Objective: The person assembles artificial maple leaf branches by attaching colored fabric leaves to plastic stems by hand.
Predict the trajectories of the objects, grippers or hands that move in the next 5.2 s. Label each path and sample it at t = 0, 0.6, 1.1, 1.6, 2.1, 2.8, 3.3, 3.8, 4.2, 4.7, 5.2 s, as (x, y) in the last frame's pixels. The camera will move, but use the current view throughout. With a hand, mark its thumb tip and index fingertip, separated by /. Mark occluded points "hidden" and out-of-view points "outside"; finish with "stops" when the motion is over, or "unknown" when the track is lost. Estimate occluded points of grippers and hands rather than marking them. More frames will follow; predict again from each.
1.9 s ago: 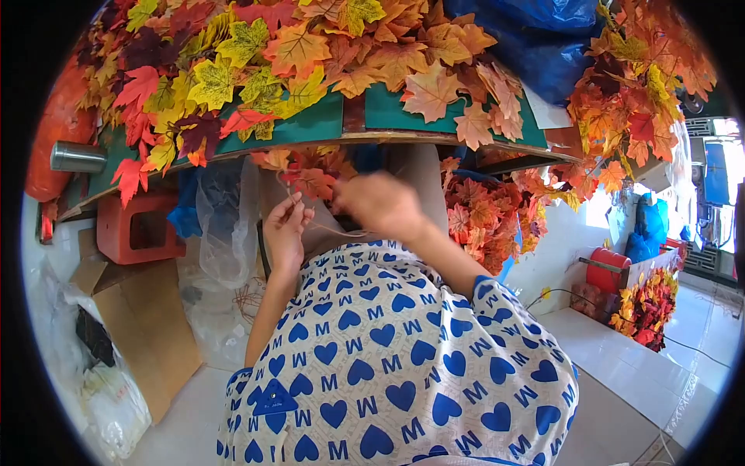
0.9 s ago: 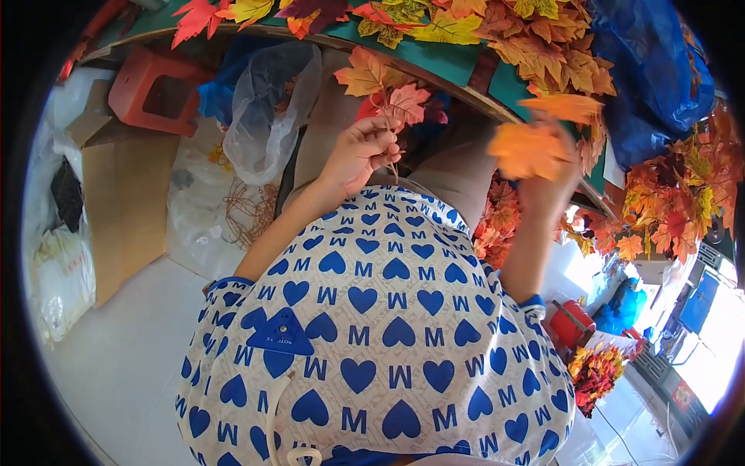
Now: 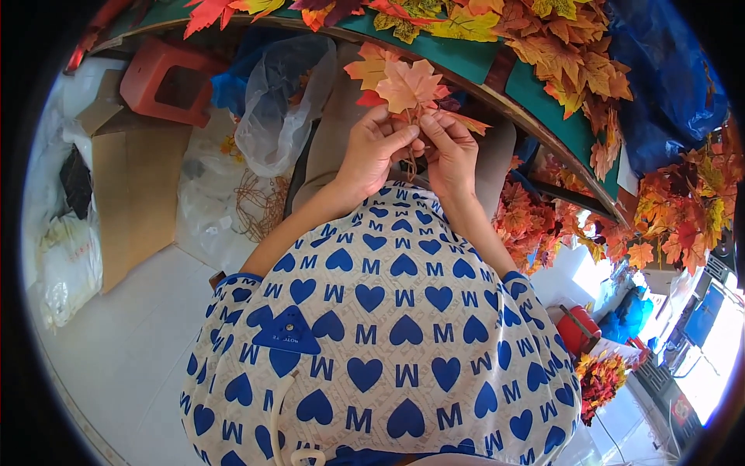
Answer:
maple leaf branch on brown stem: (390, 87) (390, 88) (390, 87) (368, 74) (385, 85) (366, 81) (404, 108) (402, 107) (404, 105) stops
peach two-leaf sprig: (424, 96) (423, 96) (425, 98) (387, 76) (388, 84) (373, 82) (407, 106) (405, 107) (405, 107) (407, 105) (413, 105)
left hand: (414, 126)/(415, 112) (412, 128)/(411, 116) (412, 128)/(411, 117) (380, 91)/(378, 88) (397, 113)/(409, 110) (394, 126)/(396, 122) (398, 156)/(405, 149) (391, 148)/(404, 143) (394, 146)/(405, 141) (398, 142)/(408, 138) (398, 137)/(407, 134)
right hand: (430, 119)/(429, 115) (432, 119)/(430, 113) (426, 121)/(425, 115) (414, 140)/(408, 129) (408, 145)/(396, 145) (408, 146)/(403, 122) (465, 70)/(455, 46) outside outside outside outside

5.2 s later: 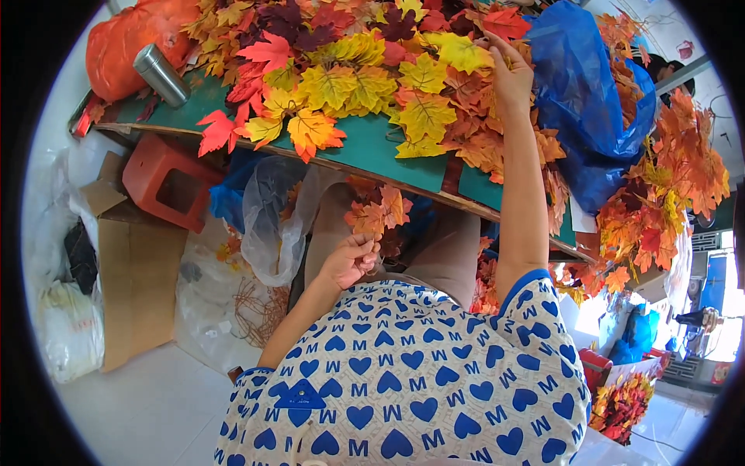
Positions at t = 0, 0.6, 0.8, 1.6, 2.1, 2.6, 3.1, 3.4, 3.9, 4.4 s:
maple leaf branch on brown stem: (377, 213) (363, 200) (366, 202) (361, 204) (365, 202) (364, 203) (364, 203) (363, 205) (365, 199) (375, 205)
peach two-leaf sprig: (380, 213) (366, 201) (369, 201) (363, 204) (363, 196) (361, 198) (361, 197) (360, 199) (358, 193) (367, 197)
yellow two-leaf sprig: (459, 51) (507, 170) (393, 249) (394, 225) (399, 217) (398, 218) (397, 217) (396, 220) (400, 217) (397, 224)
left hand: (371, 242)/(378, 238) (369, 227)/(375, 220) (376, 230)/(380, 222) (378, 235)/(381, 232) (382, 235)/(381, 226) (381, 235)/(380, 226) stops
right hand: (493, 46)/(488, 34) (531, 154)/(531, 141) (419, 231)/(416, 225) (396, 235)/(389, 232) (399, 230)/(393, 224) (400, 230)/(393, 225) (399, 230)/(394, 225) (397, 232)/(392, 228) (392, 234)/(392, 233) (391, 239)/(392, 237)

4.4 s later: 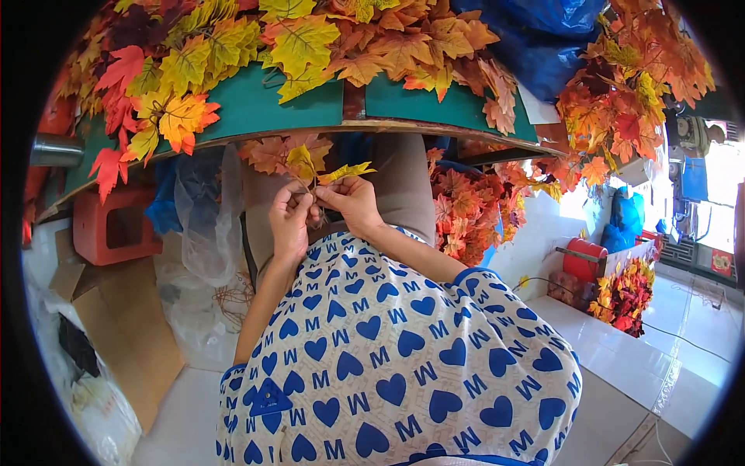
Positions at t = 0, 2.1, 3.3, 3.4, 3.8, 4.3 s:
maple leaf branch on brown stem: (293, 158) (309, 158) (303, 161) (316, 151) (305, 182) (294, 163)
peach two-leaf sprig: (282, 154) (294, 150) (283, 154) (307, 143) (288, 163) (263, 158)
yellow two-leaf sprig: (324, 170) (336, 175) (336, 180) (352, 182) (330, 196) (319, 163)
left hand: (311, 194)/(308, 183) (316, 198)/(314, 184) (320, 199)/(316, 190) (325, 193)/(323, 180) (320, 211)/(324, 219) (309, 204)/(314, 196)
right hand: (322, 188)/(323, 186) (325, 193)/(328, 182) (327, 201)/(328, 191) (337, 192)/(334, 188) (428, 116)/(425, 105) (456, 68)/(454, 55)

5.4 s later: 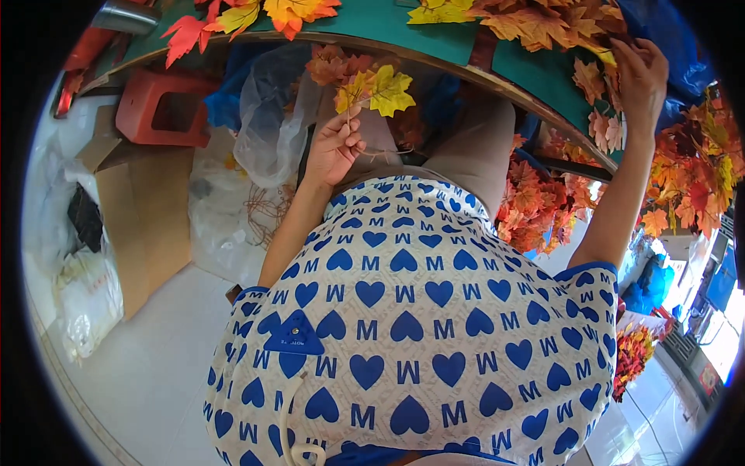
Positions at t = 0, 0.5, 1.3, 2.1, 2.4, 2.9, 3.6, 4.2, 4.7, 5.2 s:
maple leaf branch on brown stem: (359, 84) (371, 92) (369, 78) (373, 91) (372, 86) (369, 81) (365, 86) (367, 85) (361, 73) (359, 75)
peach two-leaf sprig: (338, 68) (356, 71) (341, 71) (336, 71) (334, 70) hidden hidden hidden hidden hidden
yellow two-leaf sprig: (375, 91) (389, 105) (362, 90) hidden hidden hidden (393, 83) (394, 86) (385, 82) hidden
yellow-orange two-leaf sprig: (603, 54) (662, 39) (427, 84) (415, 101) (419, 99) (401, 88) (350, 91) (357, 83) (349, 62) (350, 75)
red-orange two-leaf sprig: hidden hidden hidden hidden hidden hidden hidden outside outside (408, 69)
left hand: (347, 127)/(358, 109) (384, 130)/(391, 111) (413, 114)/(407, 92) (407, 122)/(405, 109) (404, 116)/(401, 103) (389, 111)/(391, 102) (369, 123)/(374, 118) (375, 116)/(380, 112) (379, 104)/(385, 97) (387, 109)/(388, 98)
right hand: (623, 49)/(620, 38) (650, 44)/(651, 42) (434, 96)/(431, 96) (418, 116)/(422, 109) (415, 117)/(415, 112) (395, 136)/(401, 139) outside unknown

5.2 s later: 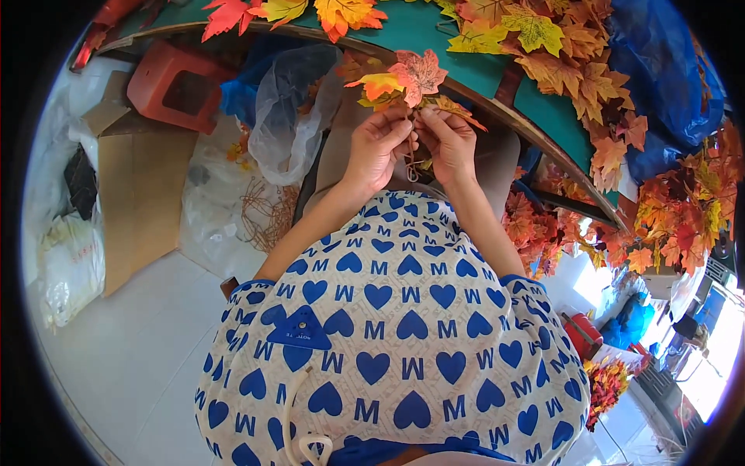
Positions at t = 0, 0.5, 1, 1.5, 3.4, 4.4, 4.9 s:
maple leaf branch on brown stem: (384, 86) (384, 92) (385, 98) (366, 77) (314, 77) (271, 82) (336, 84)
yellow-orange two-leaf sprig: (376, 85) (369, 95) (366, 100) (334, 72) (290, 89) (254, 97) (315, 93)
red-orange two-leaf sprig: (431, 89) (425, 93) (421, 102) (386, 79) (321, 73) (277, 78) (346, 74)
yellow and orange leafy branch: hidden hidden hidden hidden (427, 122) (397, 133) (400, 128)
left hand: (406, 123)/(408, 113) (405, 122)/(406, 112) (405, 125)/(407, 116) (386, 99)/(385, 93) (323, 119)/(331, 118) (286, 122)/(292, 121) (350, 138)/(352, 141)
right hand: (428, 112)/(427, 109) (423, 116)/(422, 112) (415, 125)/(415, 120) (410, 141)/(406, 129) (412, 164)/(403, 151) (425, 109)/(431, 98) (408, 118)/(418, 109)

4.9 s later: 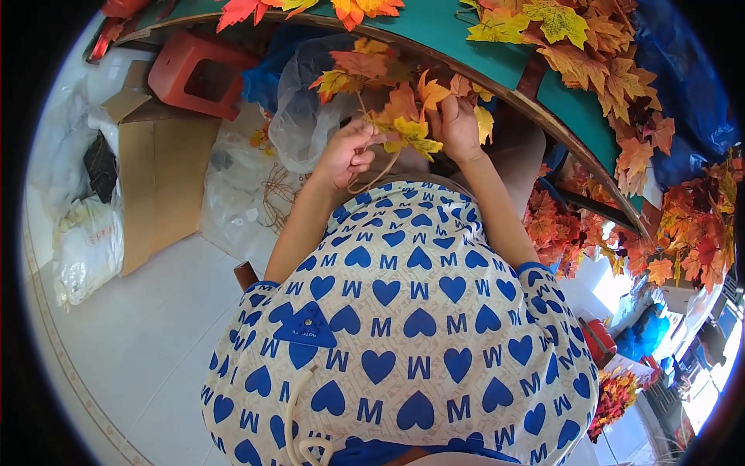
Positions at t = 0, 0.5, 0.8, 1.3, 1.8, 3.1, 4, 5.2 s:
maple leaf branch on brown stem: (355, 72) (351, 68) (355, 76) (335, 64) (318, 69) (313, 74) (327, 72) (340, 74)
yellow-orange two-leaf sprig: (334, 82) (324, 77) (333, 70) (314, 71) (295, 73) (292, 77) (304, 73) (316, 63)
red-orange two-leaf sprig: (365, 63) (359, 66) (381, 61) (338, 53) (320, 54) (313, 67) (344, 62) (362, 62)
yellow and orange leafy branch: (421, 119) (451, 118) (424, 112) (459, 109) (441, 88) (455, 113) (419, 120) (419, 113)
left hand: (370, 128)/(372, 131) (353, 127)/(357, 132) (371, 120)/(373, 123) (306, 116)/(312, 119) (299, 120)/(305, 120) (308, 115)/(312, 119) (346, 117)/(342, 107) (368, 116)/(360, 101)
right hand: (430, 109)/(440, 99) (480, 104)/(486, 88) (432, 109)/(432, 101) (486, 106)/(489, 94) (480, 83)/(482, 79) (460, 118)/(460, 113) (438, 130)/(437, 120) (420, 115)/(420, 112)

